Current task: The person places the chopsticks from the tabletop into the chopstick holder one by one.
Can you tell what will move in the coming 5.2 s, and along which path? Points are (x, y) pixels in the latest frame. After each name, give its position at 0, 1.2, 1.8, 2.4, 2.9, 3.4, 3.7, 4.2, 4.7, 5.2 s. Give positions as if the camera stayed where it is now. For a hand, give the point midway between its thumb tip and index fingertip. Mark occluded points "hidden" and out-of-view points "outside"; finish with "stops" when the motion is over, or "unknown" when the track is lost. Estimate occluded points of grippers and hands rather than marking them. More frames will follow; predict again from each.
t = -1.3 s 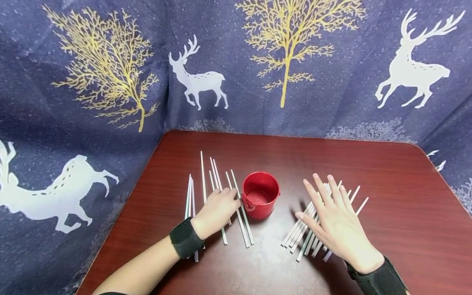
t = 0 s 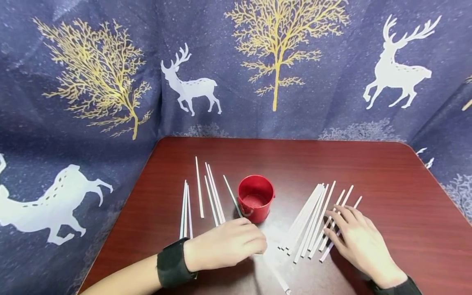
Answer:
pale pink chopstick: (265, 261) (245, 168) (238, 183) (237, 197) stops
purple chopstick: (341, 229) (342, 235) (342, 237) (341, 233) (329, 209) (306, 163) (276, 169) (235, 202) stops
left hand: (259, 249) (244, 172) (243, 173) (240, 184) (235, 197) (222, 213) (224, 208) (224, 196) (229, 192) (226, 190)
right hand: (327, 223) (339, 247) (334, 250) (327, 238) (318, 210) (309, 162) (283, 164) (290, 165) (305, 168) (287, 174)

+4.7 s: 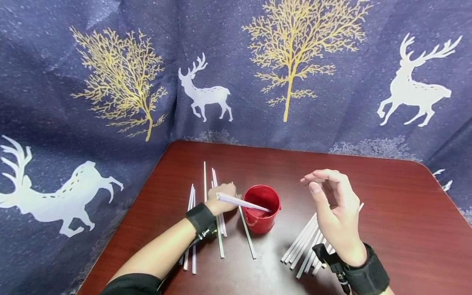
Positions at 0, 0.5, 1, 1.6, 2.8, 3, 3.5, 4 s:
green chopstick: (243, 220) (235, 216) (211, 172) (205, 162) (268, 172) (269, 179) (273, 192) (268, 215)
beige chopstick: (205, 187) (205, 187) (205, 187) (205, 187) (205, 187) (200, 192) (200, 195) (199, 176)
left hand: (236, 199) (233, 196) (208, 154) (204, 139) (204, 194) (202, 192) (202, 193) (199, 183)
right hand: (314, 180) (295, 185) (268, 179) (216, 170) (278, 159) (276, 168) (276, 165) (279, 170)

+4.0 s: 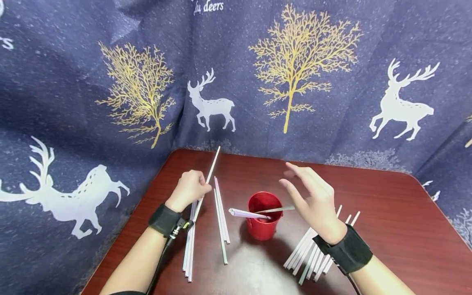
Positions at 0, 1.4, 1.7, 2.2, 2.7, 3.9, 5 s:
beige chopstick: (207, 180) (231, 171) (256, 163) (274, 178) (271, 188) (286, 212) (286, 212)
blue chopstick: (188, 236) (188, 236) (188, 236) (188, 236) (190, 230) (189, 206) (225, 179)
left hand: (204, 188) (225, 171) (213, 178) (191, 204) (193, 209) (196, 191) (211, 169)
right hand: (284, 174) (231, 177) (264, 156) (280, 169) (276, 171) (290, 175) (230, 188)

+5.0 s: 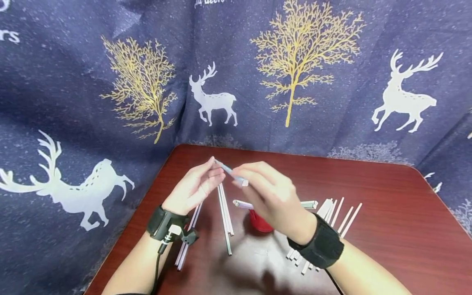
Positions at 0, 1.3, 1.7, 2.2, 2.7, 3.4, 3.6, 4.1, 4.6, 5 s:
blue chopstick: (229, 170) (291, 202) stops
pink chopstick: (226, 205) (224, 204) (225, 207) (223, 201) (222, 159) (263, 171) (263, 181) (252, 192) stops
left hand: (215, 163) (221, 205) (223, 207) (222, 201) (223, 164) (264, 177) (264, 178) (256, 175) (251, 176) (244, 176)
right hand: (234, 179) (289, 158) (293, 159) (300, 161) (321, 165) (350, 200) (351, 214) (357, 222) (347, 220) (344, 212)

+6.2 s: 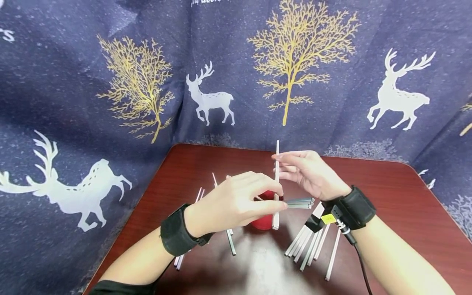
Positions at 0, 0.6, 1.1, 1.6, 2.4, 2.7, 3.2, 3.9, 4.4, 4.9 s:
beige chopstick: (277, 184) (275, 169) (262, 172) (260, 174) (255, 182) (248, 176) stops
beige chopstick: (336, 245) (336, 245) (336, 245) (336, 245) (336, 240) (338, 240) (344, 231) (301, 192) (249, 173) (238, 166)
left hand: (281, 206) (265, 171) (255, 160) (256, 160) (247, 160) (242, 163) (240, 181) (288, 219) (261, 191) (240, 174)
right hand: (277, 157) (282, 161) (311, 162) (328, 176) (346, 219) (348, 219) (345, 202) (305, 190) (282, 194) (271, 215)

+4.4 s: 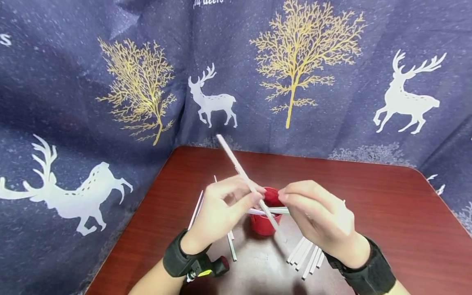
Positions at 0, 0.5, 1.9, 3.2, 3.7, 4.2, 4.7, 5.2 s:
beige chopstick: (249, 183) (237, 176) (263, 179) stops
pink chopstick: (192, 220) hidden (188, 226) (199, 189) (210, 199) (209, 192) (269, 154) (277, 174)
left hand: (262, 198) (241, 180) (193, 204) (189, 163) (206, 168) (212, 168) (208, 174) (201, 209)
right hand: (283, 202) (272, 225) (298, 160) (303, 176) (221, 222) (225, 206) (294, 144) (290, 161)

